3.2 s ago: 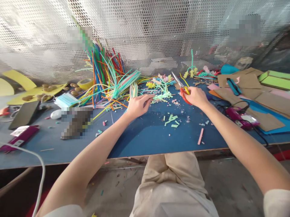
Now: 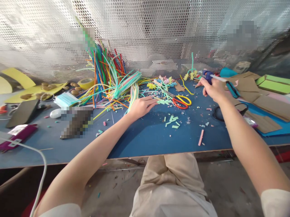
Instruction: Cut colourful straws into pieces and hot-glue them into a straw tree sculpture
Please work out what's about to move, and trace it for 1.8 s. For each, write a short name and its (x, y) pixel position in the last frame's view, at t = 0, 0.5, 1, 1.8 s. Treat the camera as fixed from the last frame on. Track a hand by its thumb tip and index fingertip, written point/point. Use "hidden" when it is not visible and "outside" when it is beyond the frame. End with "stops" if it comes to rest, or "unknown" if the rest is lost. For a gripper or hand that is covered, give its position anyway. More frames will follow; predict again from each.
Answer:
blue hot glue gun: (207, 76) (191, 93) (188, 96) (187, 96)
right hand: (199, 80)/(195, 85) (188, 98)/(190, 105) (184, 101)/(191, 107) (183, 101)/(192, 107)

